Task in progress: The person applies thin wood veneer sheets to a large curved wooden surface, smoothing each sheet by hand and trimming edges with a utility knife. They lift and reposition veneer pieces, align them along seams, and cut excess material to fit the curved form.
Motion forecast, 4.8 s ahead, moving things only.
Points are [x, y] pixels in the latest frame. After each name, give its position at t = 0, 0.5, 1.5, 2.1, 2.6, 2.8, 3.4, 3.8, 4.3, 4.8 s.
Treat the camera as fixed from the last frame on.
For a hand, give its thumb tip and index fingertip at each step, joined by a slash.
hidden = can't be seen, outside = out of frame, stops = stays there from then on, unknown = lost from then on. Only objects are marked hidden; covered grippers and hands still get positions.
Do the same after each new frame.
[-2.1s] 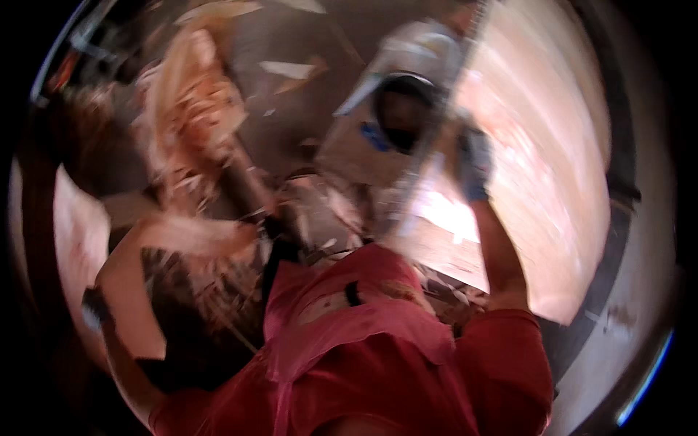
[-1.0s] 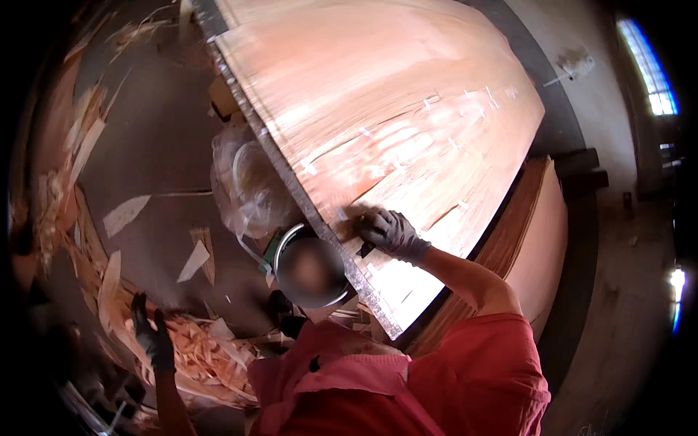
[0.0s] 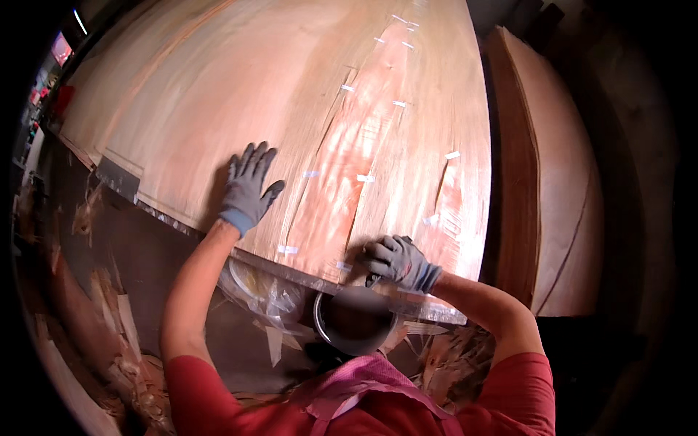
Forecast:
large veneer sheet with taped patches: [349, 136] [349, 136] [349, 136] [349, 136] [349, 136] [349, 136] [349, 136] [349, 136] [349, 136] [299, 101]
utility knife: [373, 278] [375, 284] [347, 120] [467, 302] [423, 411] [454, 404] [469, 381] [479, 364] [400, 372] [340, 365]
long bamboo stick: hidden hidden hidden [533, 333] [533, 333] [533, 333] [553, 301] [556, 266] [495, 157] [359, 116]
left hand: [281, 183]/[272, 149] [327, 135]/[326, 110] [328, 115]/[337, 100] [324, 110]/[329, 83] [330, 229]/[361, 197] [337, 288]/[368, 261] [331, 286]/[362, 259] [333, 300]/[356, 269] [219, 186]/[202, 160] [155, 183]/[149, 178]
right hand: [373, 282]/[365, 264] [380, 283]/[365, 268] [354, 122]/[352, 115] [467, 301]/[476, 287] [422, 412]/[433, 407] [452, 404]/[464, 400] [493, 370]/[504, 367] [484, 357]/[479, 357] [410, 358]/[409, 356] [344, 341]/[340, 342]

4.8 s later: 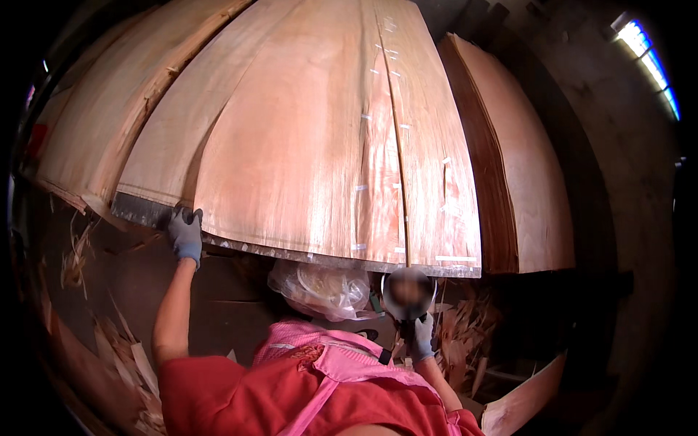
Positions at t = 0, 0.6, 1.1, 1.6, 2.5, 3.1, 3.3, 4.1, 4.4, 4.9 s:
large veneer sheet with taped patches: [344, 131] [387, 115] [407, 138] [415, 136] [445, 148] [450, 150] [456, 157] [488, 192] [496, 212] [497, 183]
utility knife: [410, 327] [392, 303] [375, 281] [437, 229] [497, 239] [510, 233] [509, 236] [548, 255] [567, 263] [576, 261]
long bamboo stick: [397, 142] [393, 118] [385, 255] [413, 156] [464, 136] [482, 140] [482, 148] [536, 201] [556, 224] [570, 215]
long veneer strip: hidden hidden hidden hidden [400, 169] [351, 179] [300, 151] hidden hidden hidden
small tapered veneer piece: hidden hidden hidden hidden hidden hidden hidden [472, 224] [481, 227] [490, 212]
left hand: [199, 213]/[188, 209] [407, 218]/[401, 211] [441, 254]/[456, 232] [304, 208]/[306, 191] [390, 191]/[382, 176] [310, 228]/[306, 227] [238, 191]/[232, 187] [385, 239]/[383, 206] [410, 241]/[412, 216] [392, 242]/[394, 214]
right hand: [408, 308]/[404, 310] [382, 304]/[390, 285] [373, 277]/[386, 250] [417, 237]/[422, 236] [473, 244]/[477, 225] [489, 237]/[491, 222] [488, 237]/[490, 223] [534, 251]/[535, 246] [556, 263]/[554, 257] [568, 261]/[567, 255]

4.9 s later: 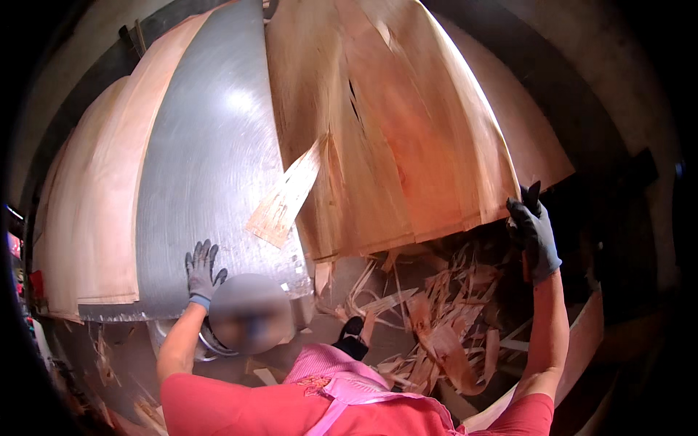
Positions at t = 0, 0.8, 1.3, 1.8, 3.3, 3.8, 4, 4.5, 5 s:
large veneer sheet with taped patches: [387, 125] [436, 103] [442, 104] [443, 114] [442, 129] [446, 164] [446, 171] [455, 188] [461, 197]
utility knife: [531, 196] [555, 171] [551, 177] [551, 179] [548, 215] [546, 215] [544, 215] [555, 221] [551, 227]
long bamboo stick: [491, 114] [535, 129] [528, 119] [524, 115] hidden hidden hidden hidden hidden
small tapered veneer piece: [288, 196] [385, 148] [394, 130] [402, 136] [419, 197] [419, 197] [419, 195] [438, 210] [439, 212]
left hand: [225, 273]/[213, 245] [370, 205]/[386, 204] [376, 177]/[373, 175] [412, 217]/[412, 219] [392, 251]/[389, 247] [401, 249]/[395, 250] [387, 254]/[382, 253] [400, 277]/[401, 278] [407, 284]/[401, 289]
right hand: [511, 205]/[510, 191] [545, 172]/[542, 167] [542, 177]/[542, 171] [546, 180]/[546, 171] [543, 216]/[546, 207] [541, 215]/[544, 208] [541, 216]/[543, 207] [549, 222]/[551, 213] [547, 226]/[549, 217]

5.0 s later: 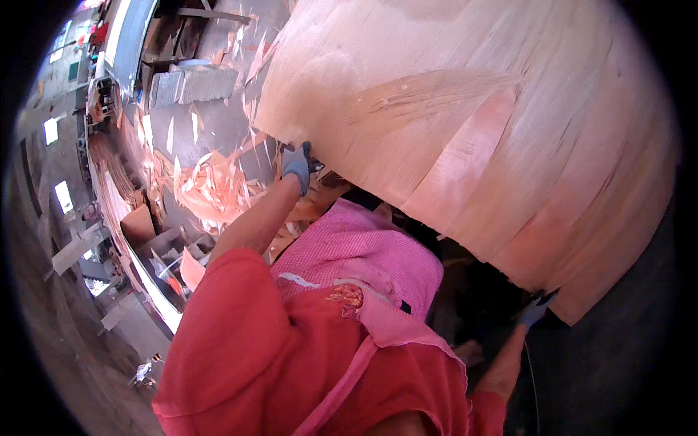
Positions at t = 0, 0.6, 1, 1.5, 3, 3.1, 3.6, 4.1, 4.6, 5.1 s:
large veneer sheet with taped patches: [491, 109] [571, 80] [586, 90] [579, 72] [567, 69] stops
utility knife: [548, 298] [527, 333] [542, 361] [512, 310] [440, 297] [442, 302] [438, 296] [418, 300] [427, 302] [435, 307]
long bamboo stick: hidden hidden hidden [629, 171] [575, 108] [585, 127] [581, 120] [550, 96] [567, 127] [594, 149]
small tapered veneer piece: [431, 93] [406, 102] [413, 102] [429, 99] [441, 95] stops
left hand: [307, 139]/[303, 140] [293, 136]/[297, 140] [297, 137]/[301, 141] [309, 173]/[311, 167] [396, 117]/[403, 86] stops
right hand: [546, 290]/[561, 286] [521, 330]/[535, 330] [538, 360]/[550, 360] [506, 302]/[521, 299] [439, 290]/[450, 284] [441, 293]/[453, 289] [432, 292]/[448, 285] [417, 292]/[430, 285] [425, 297]/[438, 291] [434, 299]/[443, 294]

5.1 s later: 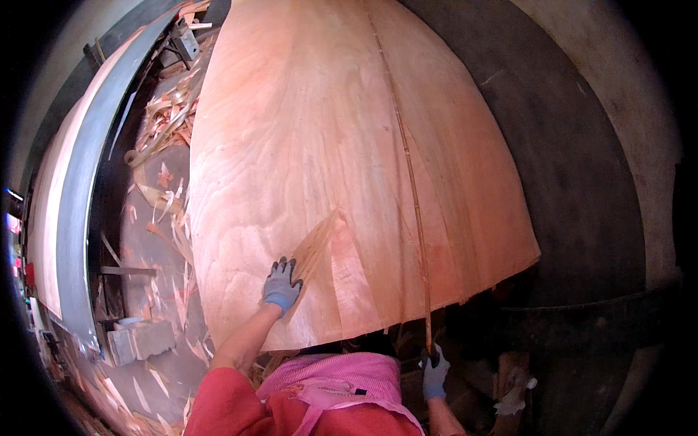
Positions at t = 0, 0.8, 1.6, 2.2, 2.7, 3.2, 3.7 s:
large veneer sheet with taped patches: [354, 163] [354, 163] [354, 163] [354, 163] [348, 152] [337, 146] [318, 157]
utility knife: [433, 356] [429, 352] [425, 360] [432, 342] [444, 353] [466, 272] [445, 165]
long bamboo stick: [412, 180] [396, 179] [411, 222] [409, 181] [403, 160] [406, 106] [387, 78]
small tapered veneer piece: [311, 249] [311, 249] [319, 238] [225, 320] hidden hidden hidden
left hand: [300, 282]/[292, 260] [302, 281]/[292, 260] [325, 258]/[312, 243] [217, 339]/[207, 332] [241, 345]/[224, 333] [267, 340]/[247, 329] [273, 337]/[252, 330]
right hand: [426, 354]/[428, 346] [421, 351]/[422, 343] [419, 358]/[424, 343] [421, 336]/[425, 327] [434, 350]/[435, 342] [457, 268]/[456, 266] [444, 160]/[441, 171]

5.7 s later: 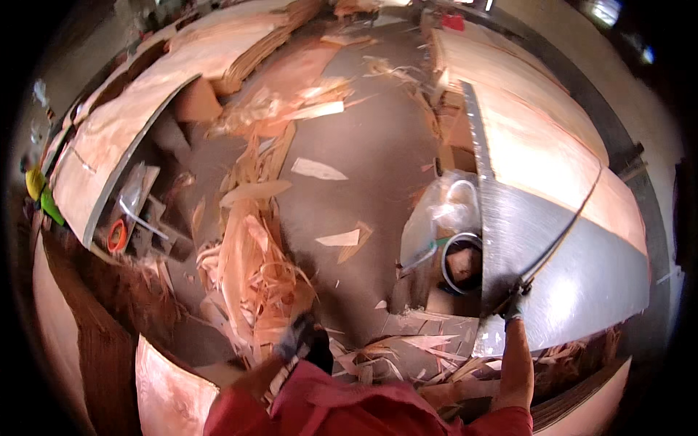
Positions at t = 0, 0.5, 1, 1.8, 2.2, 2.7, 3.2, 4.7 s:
utility knife: [515, 294] [535, 333] [522, 248] [512, 273] [502, 265] [490, 188] [506, 199] [475, 153]
long bamboo stick: [573, 223] [594, 232] [567, 183] [590, 197] [573, 234] [559, 191] [554, 151] [583, 154]
plain veneer sheet: [545, 147] [545, 147] [545, 147] [545, 147] [545, 147] [545, 147] [558, 154] [567, 142]
left hand: [318, 327]/[321, 313] [365, 111]/[366, 55] [404, 44]/[410, 23] [485, 57]/[496, 51] [533, 75]/[543, 77] [502, 118]/[508, 125] [518, 150]/[517, 155] [528, 126]/[527, 133]
right hand: [528, 288]/[531, 285] [532, 314]/[545, 313] [529, 239]/[537, 241] [518, 267]/[525, 266] [504, 263]/[515, 266] [489, 185]/[495, 192] [506, 196]/[515, 205] [472, 149]/[480, 157]

